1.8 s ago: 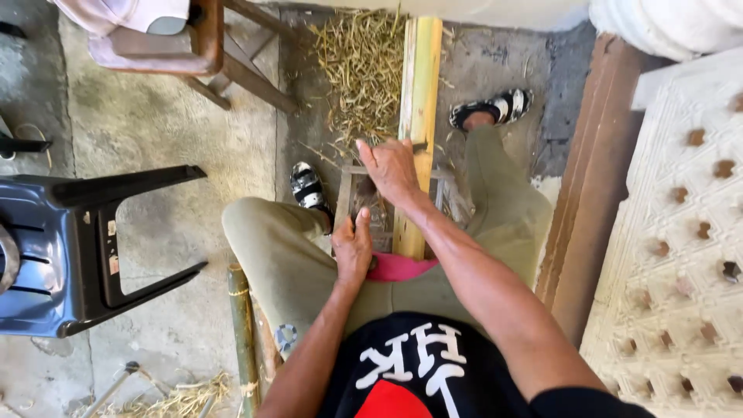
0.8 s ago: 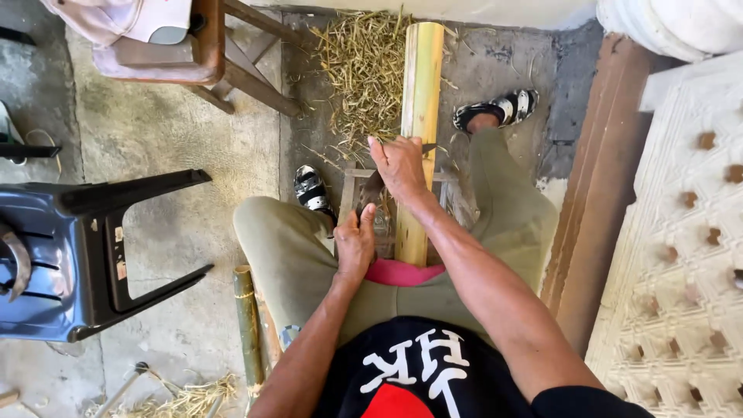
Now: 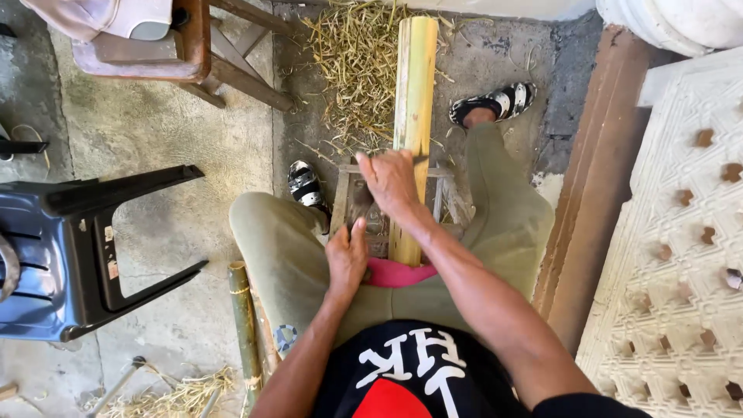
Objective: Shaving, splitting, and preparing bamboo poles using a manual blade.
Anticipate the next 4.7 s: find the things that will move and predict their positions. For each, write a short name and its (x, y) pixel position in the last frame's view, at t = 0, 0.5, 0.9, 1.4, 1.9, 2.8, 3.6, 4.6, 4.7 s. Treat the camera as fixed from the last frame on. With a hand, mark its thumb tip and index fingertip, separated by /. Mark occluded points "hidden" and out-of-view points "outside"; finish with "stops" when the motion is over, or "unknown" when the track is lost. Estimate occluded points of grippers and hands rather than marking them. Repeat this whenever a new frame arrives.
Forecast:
curved knife with wooden handle: (367, 202) (360, 229) (348, 213) (382, 210) (392, 213) (393, 193) (376, 205) stops
left hand: (362, 222)/(357, 246) (352, 238)/(343, 259) (358, 224)/(361, 235) (395, 221)/(367, 228) (409, 230)/(373, 234) (407, 212)/(373, 214) (388, 223)/(350, 219) (392, 219)/(354, 220) (394, 219)/(355, 219)
right hand: (357, 155)/(372, 181) (360, 172)/(369, 201) (332, 176)/(352, 191) (439, 184)/(423, 195) (423, 178)/(416, 185) (426, 150)/(423, 167) (412, 178)/(408, 188) stops

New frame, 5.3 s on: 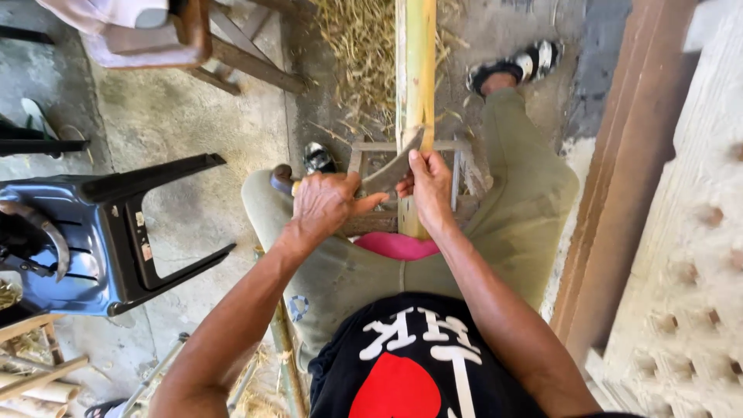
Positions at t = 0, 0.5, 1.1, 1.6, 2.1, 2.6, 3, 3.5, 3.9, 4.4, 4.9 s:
curved knife with wooden handle: (375, 181) (374, 171) (377, 185) (384, 188) (381, 188) (384, 168) (382, 186) (386, 181) (385, 186) (304, 114) (485, 188)
left hand: (382, 199)/(346, 197) (381, 188)/(346, 182) (388, 200)/(352, 199) (397, 202)/(360, 202) (392, 207)/(355, 205) (395, 183)/(360, 190) (395, 200)/(358, 202) (398, 195)/(360, 197) (399, 200)/(362, 203) (315, 126)/(347, 119) (466, 171)/(473, 188)
right hand: (415, 155)/(410, 167) (412, 144)/(409, 155) (416, 160)/(410, 170) (417, 152)/(409, 164) (417, 163)/(411, 173) (417, 139)/(411, 150) (418, 156)/(413, 165) (421, 149)/(414, 160) (419, 153)/(413, 163) (437, 173)/(410, 184) (580, 137)/(556, 151)

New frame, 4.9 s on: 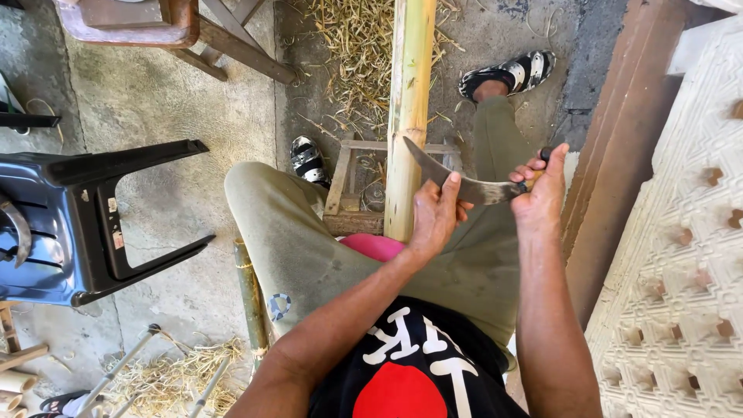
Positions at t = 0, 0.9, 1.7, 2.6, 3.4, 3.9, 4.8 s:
curved knife with wooden handle: (474, 190) (479, 161) (473, 182) (430, 144) (297, 188) (274, 185) (347, 174)
left hand: (457, 174)/(463, 190) (460, 131)/(457, 156) (455, 159)/(460, 183) (445, 140)/(450, 160) (306, 205)/(319, 210) (286, 205)/(298, 207) (346, 196)/(340, 218)
right hand: (570, 146)/(545, 158) (576, 142)/(548, 153) (551, 144)/(531, 160) (531, 122)/(496, 129) (430, 120)/(445, 125) (417, 131)/(423, 126) (334, 129)/(357, 154)

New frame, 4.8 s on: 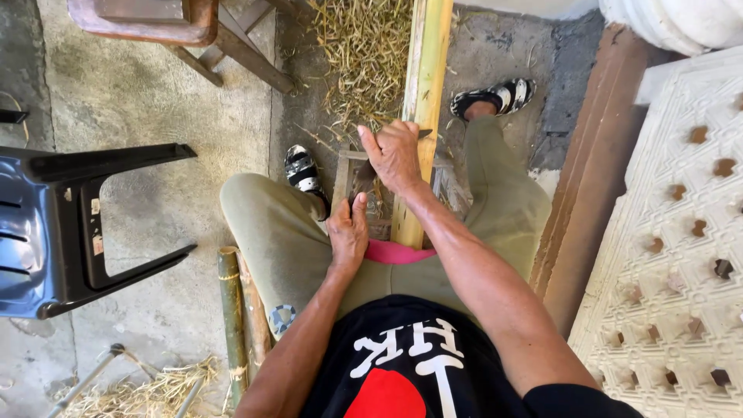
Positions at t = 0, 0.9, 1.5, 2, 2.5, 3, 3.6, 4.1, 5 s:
curved knife with wooden handle: (366, 176) (361, 192) (360, 218) (367, 180) (366, 177) (369, 175) (374, 170) (365, 189) (362, 175)
left hand: (363, 198)/(354, 220) (358, 210)/(360, 233) (358, 233)/(355, 256) (366, 205)/(358, 226) (363, 202)/(361, 224) (371, 195)/(363, 218) (372, 190)/(362, 211) (361, 212)/(354, 237) (358, 197)/(356, 216)
right hand: (358, 131)/(377, 157) (352, 149)/(372, 172) (358, 172)/(374, 201) (360, 134)/(379, 160) (358, 130)/(376, 160) (362, 129)/(383, 160) (374, 122)/(387, 150) (361, 146)/(379, 174) (357, 131)/(380, 158)

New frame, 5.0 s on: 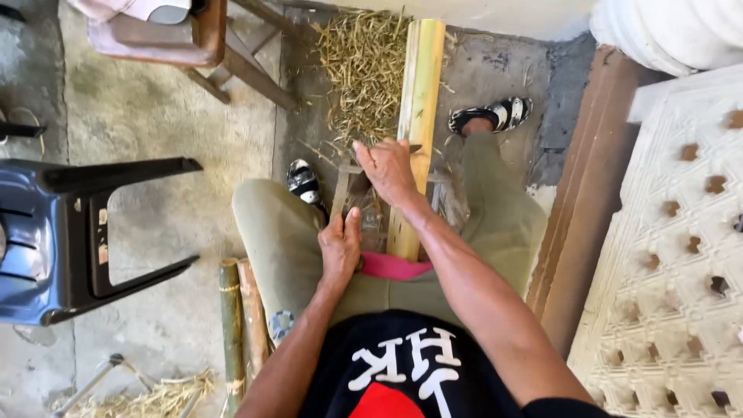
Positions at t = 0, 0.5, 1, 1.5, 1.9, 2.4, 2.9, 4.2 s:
curved knife with wooden handle: (359, 189) (342, 199) (316, 209) (345, 148) (400, 176) (412, 217) (409, 153) (421, 101)
left hand: (355, 209)/(353, 228) (343, 234)/(343, 255) (337, 222)/(326, 232) (350, 195)/(336, 184) (368, 196)/(361, 183) (374, 216)/(376, 215) (386, 136)/(382, 139) (402, 81)/(393, 89)
right hand: (354, 147)/(376, 173) (410, 182)/(415, 171) (386, 193)/(423, 190) (404, 197)/(407, 185) (473, 179)/(460, 182) (468, 180)/(448, 192) (478, 117)/(458, 133) (499, 48)/(483, 71)

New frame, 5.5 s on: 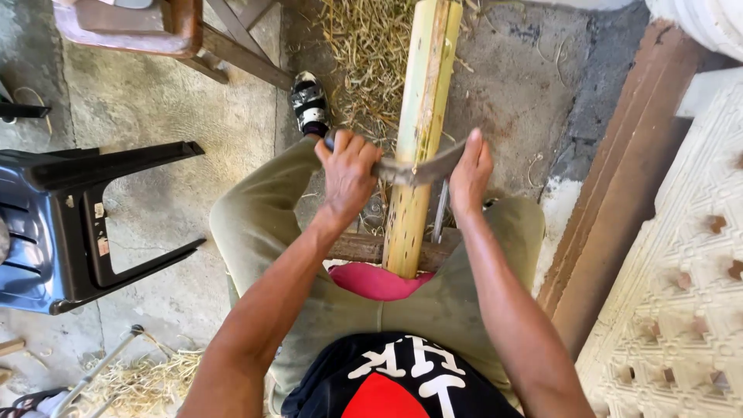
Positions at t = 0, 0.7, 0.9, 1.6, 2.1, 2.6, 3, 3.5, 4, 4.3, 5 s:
curved knife with wooden handle: (406, 174) (411, 123) (410, 139) (409, 166) (409, 136) (416, 66) (410, 95) outside (409, 154) (409, 129) (401, 162)
left hand: (372, 156)/(375, 158) (378, 106)/(381, 114) (381, 116)/(377, 125) (383, 138)/(379, 141) (383, 115)/(379, 123) (386, 31)/(382, 36) (390, 63)/(379, 73) outside (379, 126)/(376, 124) (389, 94)/(380, 95) (375, 132)/(368, 137)
right hand: (479, 135)/(460, 150) (491, 89)/(470, 107) (485, 98)/(467, 117) (486, 140)/(467, 153) (486, 103)/(466, 117) (507, 34)/(482, 48) (494, 62)/(472, 80) outside (479, 135)/(456, 140) (485, 114)/(463, 126) (475, 118)/(460, 136)

